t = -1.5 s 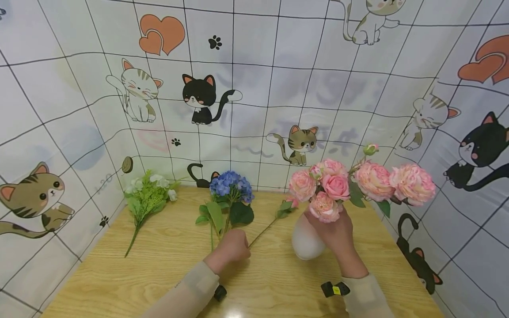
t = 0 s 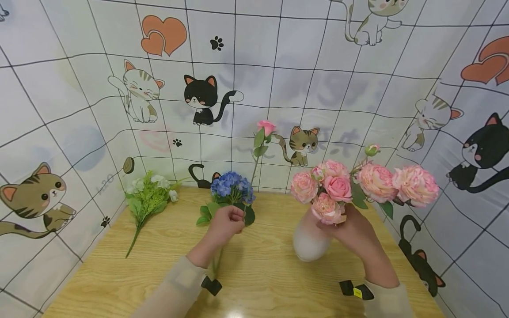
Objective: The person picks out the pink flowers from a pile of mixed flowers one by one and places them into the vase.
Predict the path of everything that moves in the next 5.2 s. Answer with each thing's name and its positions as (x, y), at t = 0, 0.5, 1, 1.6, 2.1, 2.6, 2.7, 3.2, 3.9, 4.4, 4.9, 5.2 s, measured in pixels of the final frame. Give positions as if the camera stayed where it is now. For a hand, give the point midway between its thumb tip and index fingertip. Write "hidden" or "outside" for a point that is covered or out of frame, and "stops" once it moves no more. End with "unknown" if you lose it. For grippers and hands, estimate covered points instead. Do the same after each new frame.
single long-stemmed pink rose: (255, 170) (253, 160) (269, 174) (267, 180) (273, 193) (271, 194) (271, 195) (268, 195) (304, 186) (363, 183) (399, 185) (412, 181)
left hand: (247, 221) (247, 219) (264, 234) (265, 240) (268, 249) (267, 253) (267, 253) (266, 253) (283, 241) (317, 223) (322, 225) (322, 224)
right hand: (328, 210) (332, 244) (290, 232) (272, 204) (272, 203) (270, 207) (269, 208) (268, 209) (301, 205) (351, 199) (378, 192) (383, 188)

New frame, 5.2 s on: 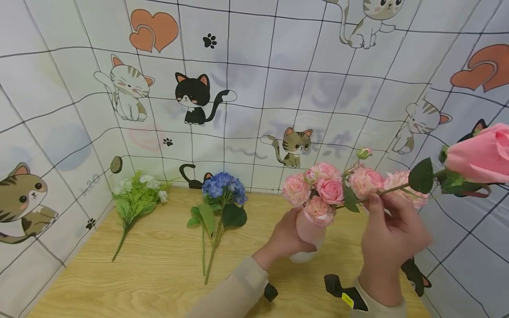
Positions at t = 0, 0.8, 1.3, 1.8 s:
single long-stemmed pink rose: (406, 185) (360, 195) (356, 200) hidden
right hand: (377, 192) (342, 203) (341, 211) unknown

